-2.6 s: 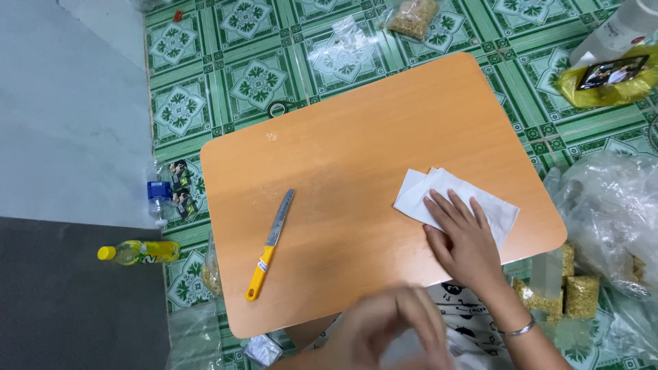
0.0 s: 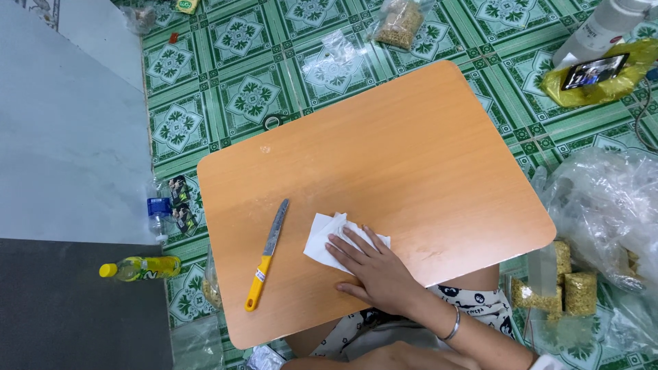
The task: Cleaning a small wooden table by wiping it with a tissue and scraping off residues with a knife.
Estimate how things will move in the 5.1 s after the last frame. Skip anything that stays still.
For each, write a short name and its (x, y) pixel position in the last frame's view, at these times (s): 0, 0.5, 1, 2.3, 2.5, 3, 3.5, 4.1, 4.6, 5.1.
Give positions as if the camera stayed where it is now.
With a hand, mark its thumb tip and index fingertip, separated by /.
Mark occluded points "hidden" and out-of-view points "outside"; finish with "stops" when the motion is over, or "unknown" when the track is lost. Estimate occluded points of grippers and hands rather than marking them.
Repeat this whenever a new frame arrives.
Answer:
white paper tissue: (343, 244) (343, 242) (348, 241) (288, 151) (285, 154) (321, 222) (305, 185) (296, 169) stops
yellow-handled knife: (267, 255) (267, 255) (267, 255) (267, 255) (267, 255) (267, 255) (267, 255) (279, 270) (345, 281) (590, 220)
right hand: (335, 287)/(329, 243) (334, 286)/(328, 242) (340, 290)/(334, 246) (499, 200)/(492, 184) (499, 197)/(492, 182) (499, 201)/(494, 184) (328, 317)/(329, 310) (282, 293)/(285, 289) (367, 295)/(354, 280) (609, 258)/(616, 230)

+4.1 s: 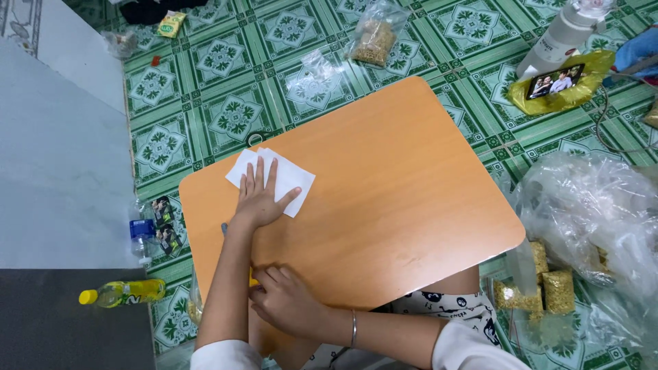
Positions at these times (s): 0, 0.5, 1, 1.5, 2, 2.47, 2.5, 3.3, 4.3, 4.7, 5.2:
white paper tissue: (270, 180) (270, 178) (268, 180) (281, 234) (243, 186) (362, 254) (356, 253) (309, 236) (296, 234) (276, 231) (310, 234)
yellow-handled knife: (250, 277) (316, 285) (536, 213) (544, 174) (477, 170) (456, 174) (452, 176) (339, 245) (353, 265) (388, 262) (332, 240)
left hand: (296, 191)/(272, 162) (295, 190)/(270, 161) (294, 195)/(269, 164) (309, 251)/(279, 212) (272, 194)/(237, 169) (378, 276)/(370, 237) (375, 276)/(370, 242) (299, 259)/(310, 227) (279, 256)/(292, 228) (259, 251)/(270, 222) (294, 256)/(303, 228)
right hand: (254, 301)/(258, 296) (338, 298)/(325, 284) (557, 249)/(561, 222) (536, 215)/(540, 203) (484, 204)/(487, 193) (474, 209)/(470, 198) (471, 209)/(466, 199) (371, 280)/(361, 251) (393, 305)/(372, 270) (422, 295)/(416, 268) (358, 265)/(346, 267)

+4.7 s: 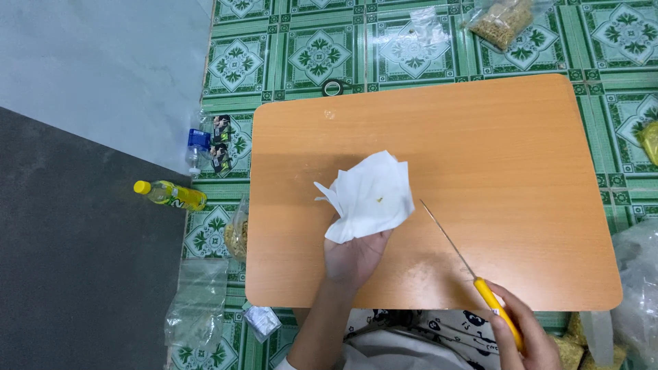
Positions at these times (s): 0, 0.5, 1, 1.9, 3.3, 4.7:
white paper tissue: (370, 196) (403, 213) (402, 215) (395, 199) (367, 218) (392, 234)
yellow-handled knife: (474, 274) (427, 231) (423, 237) (433, 258) (508, 249) (486, 246)
left hand: (346, 211)/(365, 184) (379, 230)/(397, 203) (369, 231)/(388, 206) (368, 212)/(385, 183) (364, 227)/(369, 215) (376, 239)/(375, 220)
right hand: (494, 321)/(495, 289) (445, 266)/(426, 261) (444, 266)/(421, 272) (455, 283)/(431, 291) (526, 275)/(502, 275) (501, 273)/(485, 259)

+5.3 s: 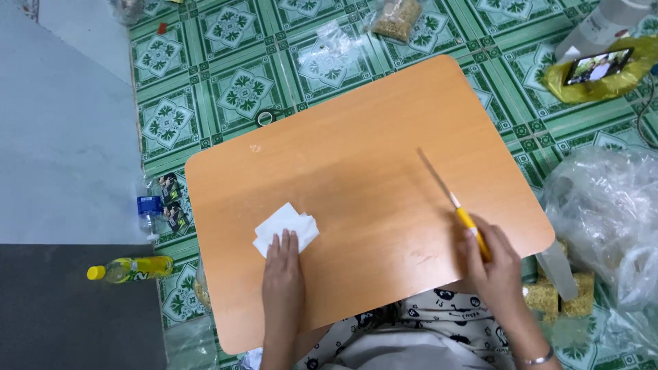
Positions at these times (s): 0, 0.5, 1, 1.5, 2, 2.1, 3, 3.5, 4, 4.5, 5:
white paper tissue: (286, 230) (338, 248) (338, 253) (289, 216) (262, 201) (283, 206) (364, 249) (312, 215) (253, 158) (338, 115) (385, 115)
left hand: (294, 263)/(292, 234) (349, 290)/(349, 255) (373, 263)/(337, 235) (313, 224)/(289, 200) (282, 207)/(265, 185) (307, 218)/(291, 189) (386, 260)/(362, 228) (329, 227)/(311, 197) (270, 161)/(247, 143) (357, 120)/(336, 98) (402, 124)/(389, 95)
right hand: (468, 236)/(470, 215) (476, 228)/(483, 208) (469, 231)/(478, 210) (467, 232)/(472, 210) (467, 231)/(472, 210) (467, 230)/(472, 209) (466, 231)/(474, 210) (467, 229)/(475, 208) (464, 231)/(472, 211) (468, 232)/(478, 209) (468, 232)/(478, 208)

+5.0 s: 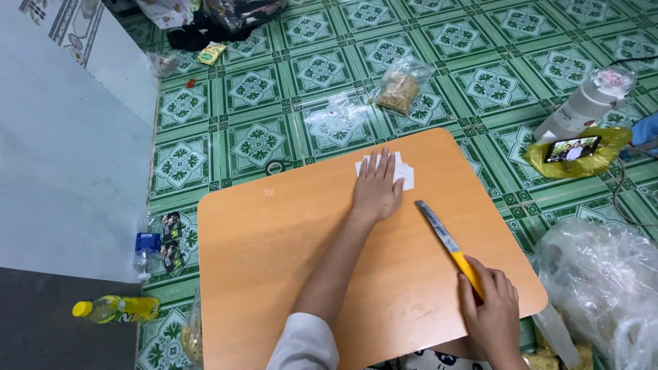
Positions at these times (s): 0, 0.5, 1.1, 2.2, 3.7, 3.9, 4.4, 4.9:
white paper tissue: (385, 172) (349, 231) (313, 295) (270, 233) (285, 252) (293, 279) (282, 254) (263, 257)
left hand: (400, 180)/(389, 155) (364, 243)/(355, 211) (353, 325)/(323, 299) (297, 249)/(277, 233) (309, 274)/(289, 251) (321, 308)/(301, 282) (308, 273)/(288, 255) (288, 273)/(270, 260)

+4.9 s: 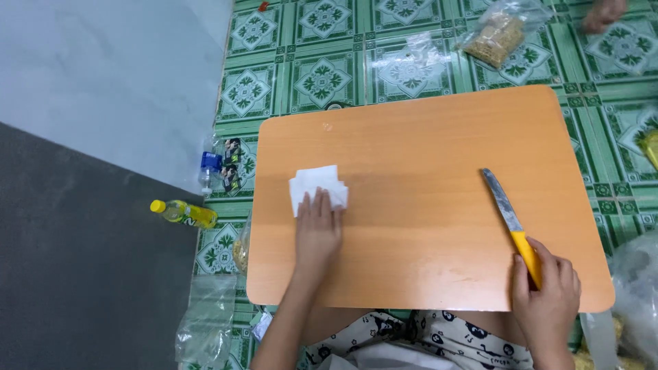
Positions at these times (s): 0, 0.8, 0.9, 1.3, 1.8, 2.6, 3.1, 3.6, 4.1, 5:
white paper tissue: (318, 190) (342, 187) (364, 184) (323, 175) (338, 191) (335, 200) (349, 190) (298, 181) (389, 213) (380, 177)
yellow-handled knife: (516, 229) (511, 227) (508, 226) (509, 227) (512, 227) (509, 229) (510, 230) (514, 230) (508, 230) (503, 226)
left hand: (340, 210)/(324, 194) (374, 210)/(349, 186) (394, 210)/(370, 187) (344, 204)/(340, 184) (359, 218)/(345, 193) (350, 223)/(340, 204) (371, 215)/(366, 203) (318, 195)/(303, 183) (417, 248)/(399, 218) (258, 246)/(242, 238)
right hand: (519, 263)/(532, 241) (514, 260)/(527, 241) (513, 259)/(524, 239) (513, 259)/(526, 239) (516, 258)/(529, 239) (513, 262)/(525, 242) (516, 261)/(529, 243) (520, 263)/(531, 242) (516, 263)/(524, 242) (381, 194)/(370, 181)

